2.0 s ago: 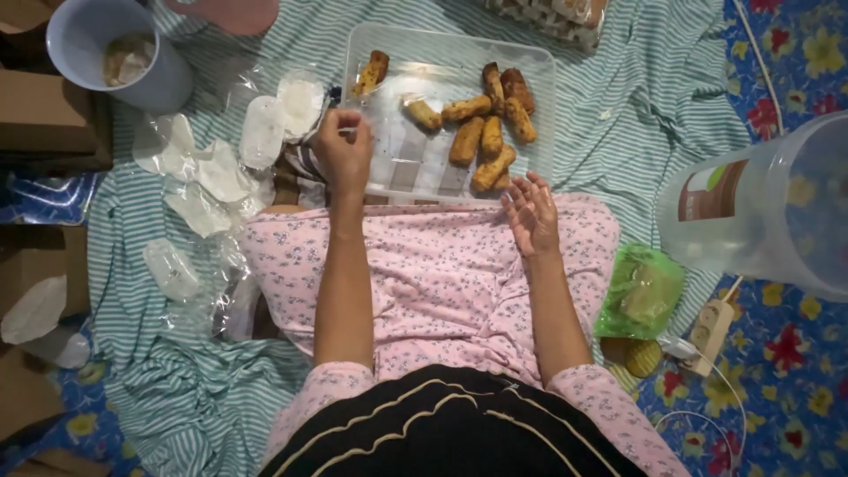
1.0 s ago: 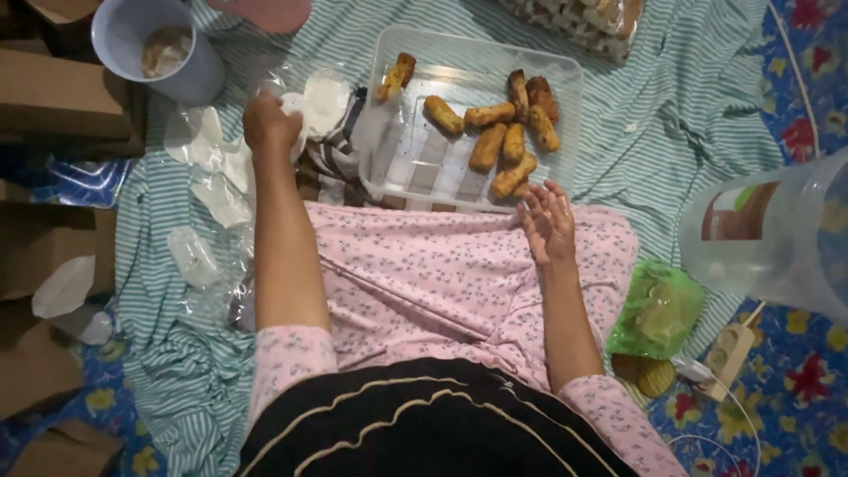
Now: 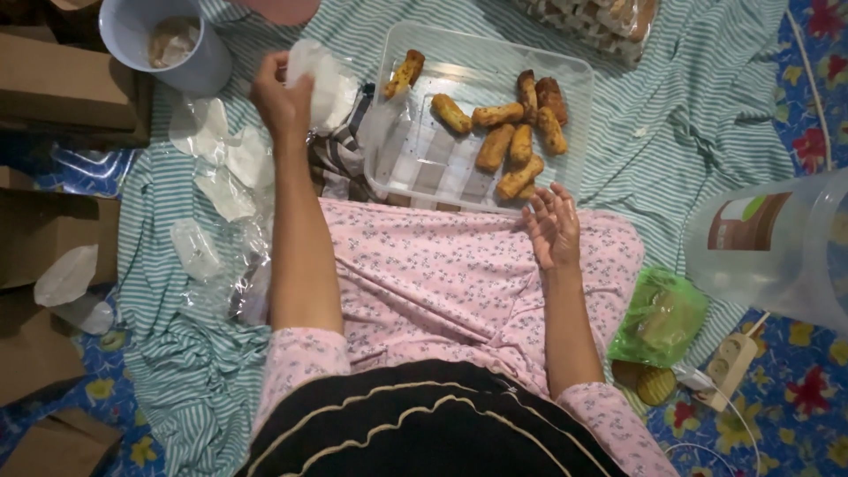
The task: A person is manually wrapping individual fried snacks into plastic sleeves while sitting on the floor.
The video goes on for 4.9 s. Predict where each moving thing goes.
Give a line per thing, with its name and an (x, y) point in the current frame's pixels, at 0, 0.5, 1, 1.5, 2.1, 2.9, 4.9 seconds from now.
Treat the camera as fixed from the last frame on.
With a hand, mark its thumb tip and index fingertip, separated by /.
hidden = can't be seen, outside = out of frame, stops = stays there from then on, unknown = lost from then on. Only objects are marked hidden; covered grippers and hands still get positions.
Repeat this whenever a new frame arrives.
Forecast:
white oval paper liner: (310, 74) (471, 160) (458, 171) (456, 178) (458, 176) (449, 176) (452, 170)
left hand: (309, 79)/(296, 59) (473, 162)/(471, 135) (453, 177)/(452, 146) (443, 161)/(455, 143) (441, 177)/(457, 168) (425, 162)/(428, 157) (433, 178)/(448, 167)

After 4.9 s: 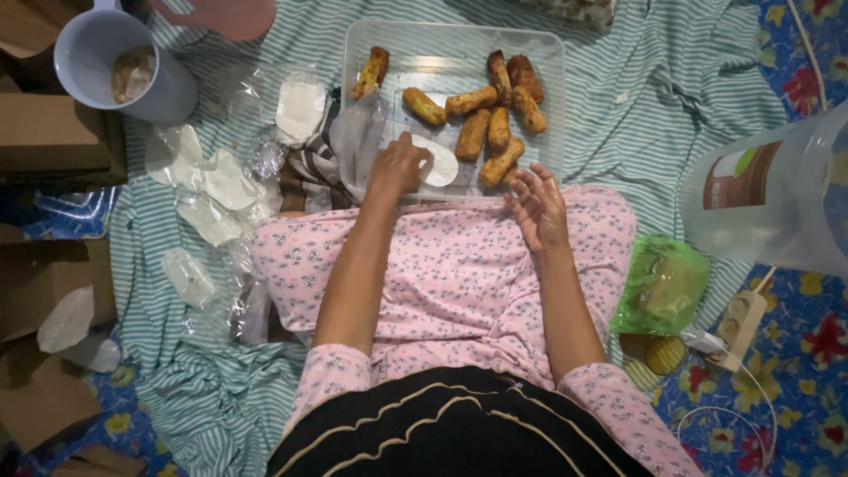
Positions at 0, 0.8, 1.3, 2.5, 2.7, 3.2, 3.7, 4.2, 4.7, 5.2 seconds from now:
white oval paper liner: (432, 160) (434, 160) (432, 160) (411, 153) stops
golden fried snack roll: (424, 106) (424, 106) (424, 106) (424, 106) (424, 106) (430, 102) (436, 101) (434, 105) (427, 138) (428, 152)
left hand: (416, 171)/(429, 158) (427, 167)/(434, 159) (414, 161)/(418, 154) (396, 126)/(390, 126) (376, 108)/(369, 110) (358, 89)/(352, 89) (341, 74)/(338, 74) stops
right hand: (539, 179)/(536, 165) (540, 178)/(537, 164) (542, 178)/(538, 162) (485, 160)/(489, 139) (450, 136)/(450, 109) (430, 132)/(412, 84) (439, 123)/(417, 83) (431, 119)/(417, 89) (420, 142)/(410, 126) (423, 155)/(415, 141)

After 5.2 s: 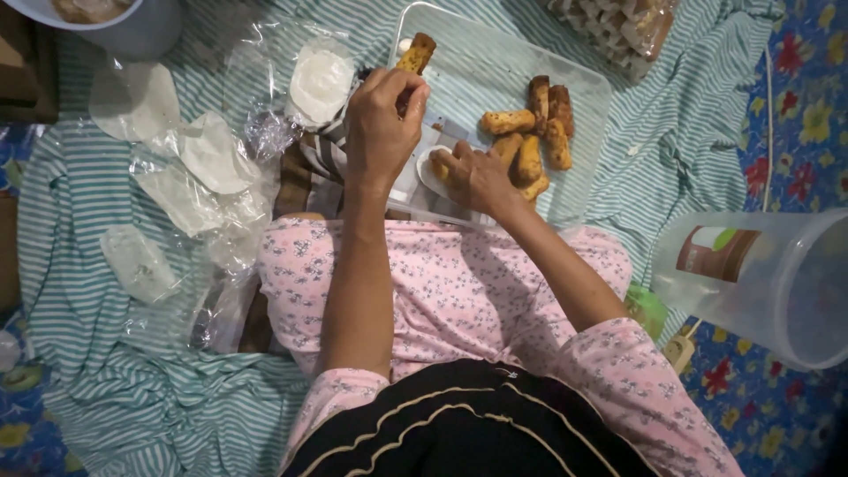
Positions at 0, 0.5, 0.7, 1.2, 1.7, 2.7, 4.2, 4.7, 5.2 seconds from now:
clear plastic sleeve: hidden hidden hidden hidden (358, 115) (480, 127) (473, 187) stops
left hand: (423, 93)/(421, 88) (437, 101)/(435, 91) (448, 116)/(445, 113) (387, 74)/(391, 67) (357, 113)/(344, 107) (451, 159)/(445, 152) (462, 179)/(449, 166) (458, 185)/(459, 178) (465, 199)/(459, 195)
right hand: (442, 173)/(438, 156) (456, 192)/(451, 141) (479, 191)/(483, 167) (513, 229)/(530, 211) (506, 220)/(520, 208) (513, 219)/(520, 205) (529, 209)/(527, 216) (532, 210)/(531, 217) (536, 208)/(529, 217)

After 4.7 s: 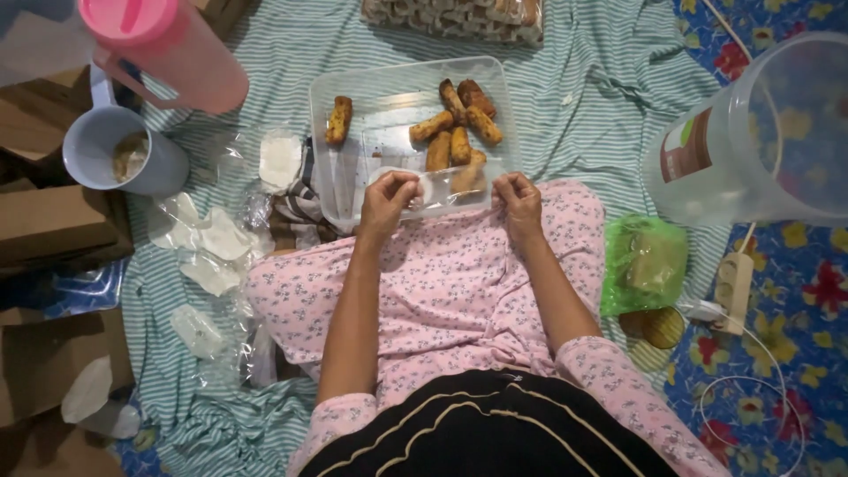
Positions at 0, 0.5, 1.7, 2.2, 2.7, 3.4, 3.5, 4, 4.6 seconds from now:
clear plastic sleeve: (452, 187) (455, 186) (469, 175) (509, 181) (511, 193) (506, 197) stops
left hand: (416, 185)/(417, 179) (427, 194)/(422, 193) (450, 193)/(450, 174) (410, 183)/(405, 156) (389, 208)/(393, 171) (381, 203)/(391, 167) (383, 201)/(392, 167) (386, 198)/(390, 178) (389, 196)/(396, 179)
right hand: (497, 178)/(498, 184) (502, 175)/(500, 186) (472, 174)/(454, 165) (522, 165)/(502, 154) (525, 172)/(502, 161) (523, 173)/(497, 162) stops

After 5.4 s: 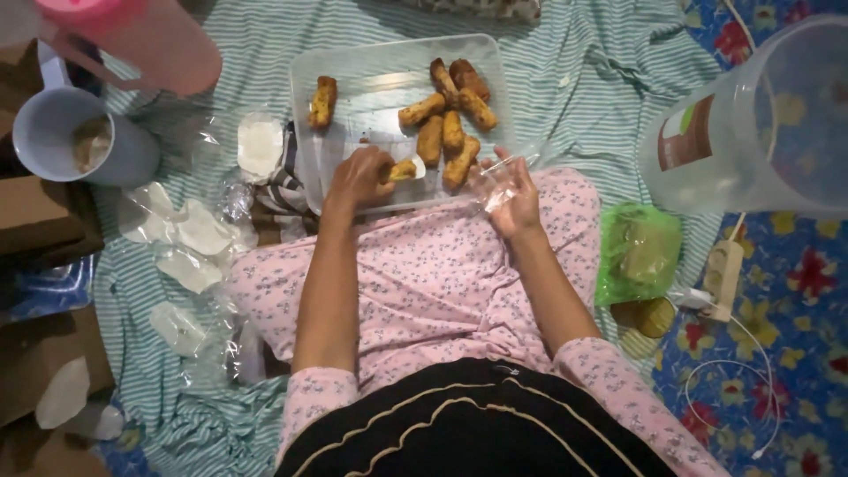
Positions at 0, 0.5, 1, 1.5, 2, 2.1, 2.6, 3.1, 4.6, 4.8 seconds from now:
white oval paper liner: (404, 170) (428, 210) (448, 251) (481, 269) (489, 280) (489, 284) (487, 288) (486, 279) (471, 192) (461, 205)
golden fried snack roll: (399, 171) (421, 214) (446, 253) (476, 275) (485, 286) (486, 289) (484, 294) (483, 285) (469, 196) (458, 214)
clear plastic sleeve: (509, 175) (495, 167) (501, 195) (506, 209) (511, 217) (516, 219) (548, 249) (519, 218) (486, 164) (478, 172)
left hand: (390, 186)/(388, 167) (420, 235)/(420, 203) (443, 273)/(442, 245) (476, 292)/(471, 268) (488, 301)/(479, 282) (491, 303)/(481, 283) (493, 304)/(481, 291) (491, 292)/(482, 284) (450, 243)/(438, 241) (449, 246)/(440, 248)
right hand: (524, 155)/(499, 146) (523, 147)/(495, 130) (520, 181)/(488, 162) (517, 211)/(488, 194) (521, 236)/(483, 217) (516, 246)/(481, 225) (528, 280)/(485, 291) (496, 236)/(476, 219) (456, 209)/(439, 200) (481, 201)/(442, 184)

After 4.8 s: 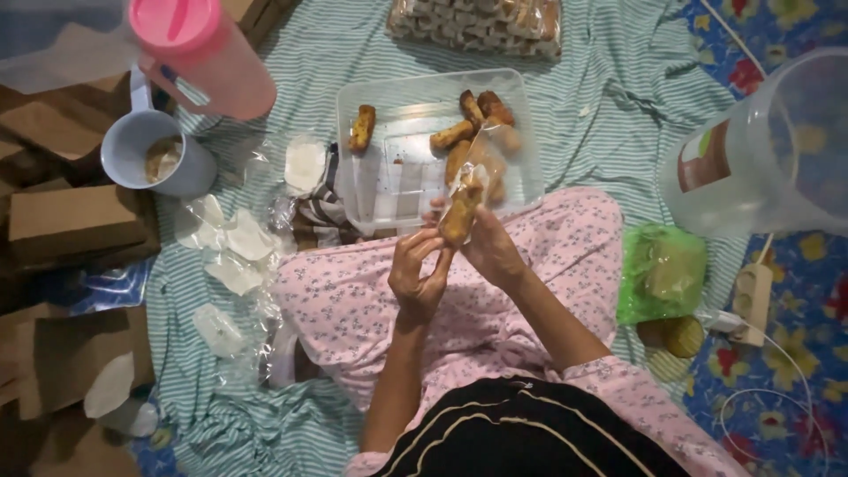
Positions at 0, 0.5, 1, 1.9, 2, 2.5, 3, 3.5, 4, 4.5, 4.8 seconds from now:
white oval paper liner: (464, 204) (466, 208) (468, 217) (470, 201) (471, 200) (473, 198) (479, 204) (486, 197) (488, 197) (497, 187) (500, 189)
golden fried snack roll: (461, 212) (464, 215) (468, 222) (473, 205) (475, 203) (475, 202) (481, 210) (490, 201) (492, 201) (503, 190) (506, 192)
clear plastic sleeve: (480, 176) (476, 183) (478, 192) (476, 198) (476, 198) (476, 200) (478, 217) (484, 215) (486, 213) (493, 209) (501, 217)
left hand: (453, 241)/(444, 240) (451, 245)/(446, 246) (456, 255)/(434, 248) (443, 227)/(441, 238) (443, 226)/(446, 239) (452, 234)/(445, 237) (463, 238)/(463, 247) (462, 239)/(456, 255) (469, 232)/(466, 231) (474, 231)/(476, 239) (479, 269)/(473, 238)
right hand: (482, 202)/(449, 189) (511, 189)/(451, 173) (492, 192)/(470, 169) (447, 228)/(446, 202) (445, 231)/(444, 206) (462, 223)/(458, 203) (497, 192)/(474, 165) (466, 220)/(466, 185) (500, 195)/(477, 181) (481, 207)/(484, 179) (487, 217)/(484, 190)

